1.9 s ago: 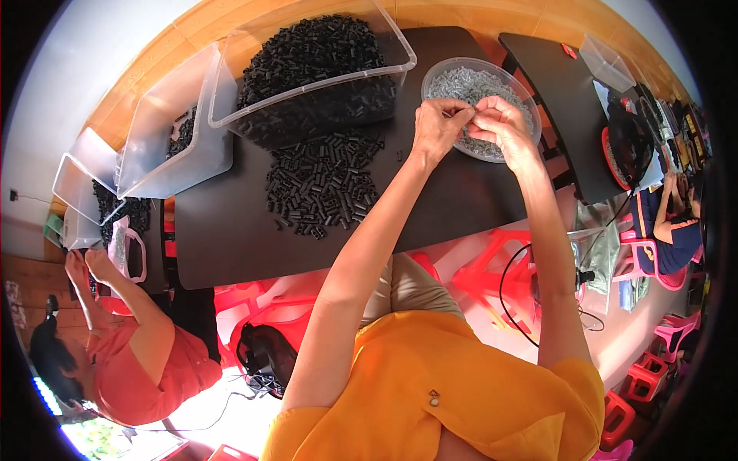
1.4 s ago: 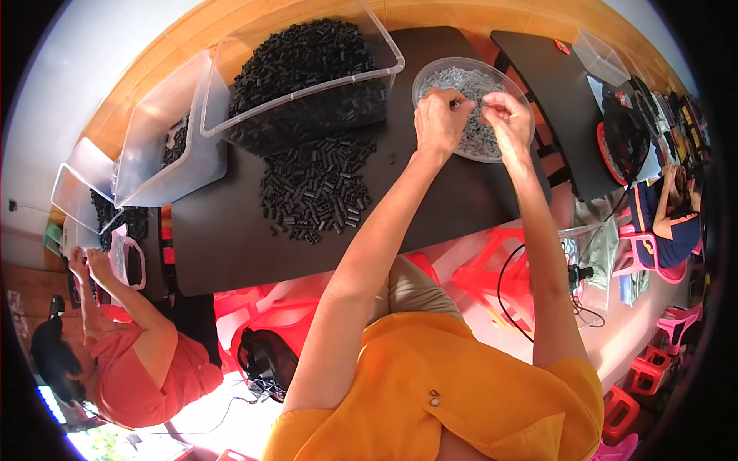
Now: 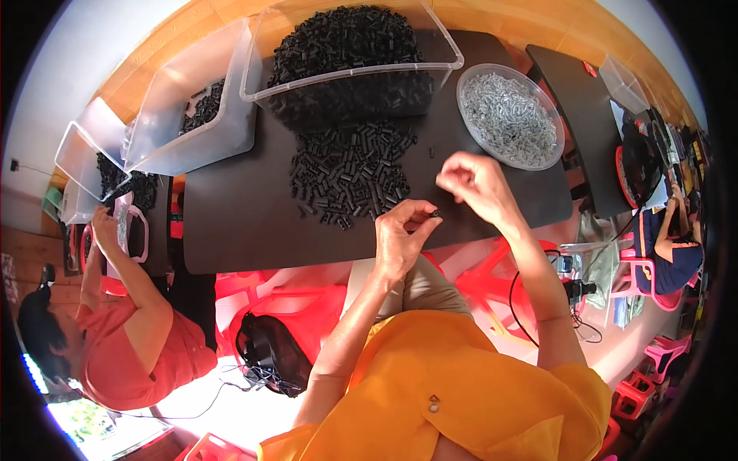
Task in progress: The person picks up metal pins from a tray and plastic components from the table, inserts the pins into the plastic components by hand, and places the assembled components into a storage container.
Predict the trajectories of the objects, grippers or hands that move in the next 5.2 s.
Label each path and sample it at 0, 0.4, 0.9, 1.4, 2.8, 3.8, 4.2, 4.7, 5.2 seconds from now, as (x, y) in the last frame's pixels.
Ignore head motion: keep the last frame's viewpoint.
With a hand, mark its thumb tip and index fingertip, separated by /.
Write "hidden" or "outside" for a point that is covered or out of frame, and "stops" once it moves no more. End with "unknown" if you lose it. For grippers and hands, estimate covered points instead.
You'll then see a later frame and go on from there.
small black plastic component: (431, 152) (435, 151) (435, 201) (434, 206) (431, 208) (439, 213) (440, 213) (429, 206) hidden
left hand: (435, 219)/(432, 210) (432, 217)/(429, 207) (430, 216)/(429, 204) (432, 218)/(430, 209) (432, 214)/(432, 207) (437, 220)/(434, 215) (438, 220)/(435, 215) (427, 212)/(423, 206) (192, 84)/(176, 75)
right hand: (440, 182)/(447, 179) (435, 149)/(437, 144) (440, 196)/(435, 192) (439, 203)/(433, 197) (438, 209)/(431, 201) (438, 217)/(449, 207) (436, 219)/(450, 211) (434, 221)/(450, 196) (449, 193)/(461, 190)

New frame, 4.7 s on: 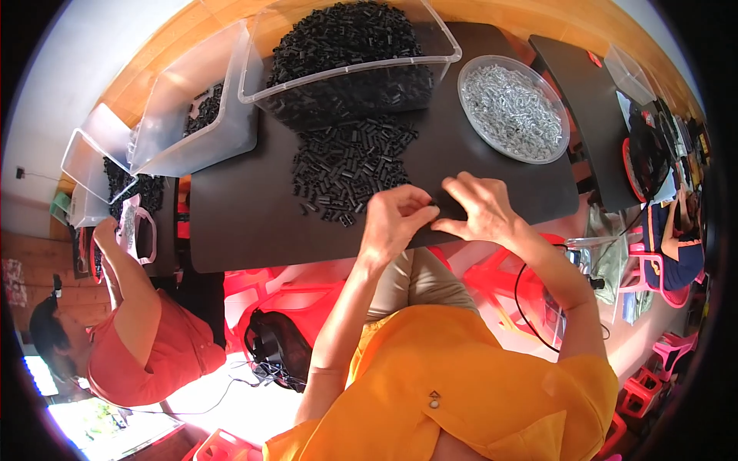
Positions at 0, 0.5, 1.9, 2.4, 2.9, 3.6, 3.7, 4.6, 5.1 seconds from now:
small metal pin: hidden hidden hidden hidden (504, 102) (440, 197) (439, 199) stops
small black plastic component: hidden hidden hidden hidden hidden hidden hidden (411, 143) (443, 159)
left hand: (432, 208)/(428, 201) (194, 85)/(177, 77) (434, 204)/(437, 194) stops
right hand: (439, 217)/(455, 191) (455, 188)/(467, 185) (482, 154)/(480, 146) (493, 107)/(490, 103) (505, 107)/(501, 98) (448, 195)/(447, 188) (447, 195)/(447, 189) (415, 148)/(415, 138) (449, 159)/(441, 154)

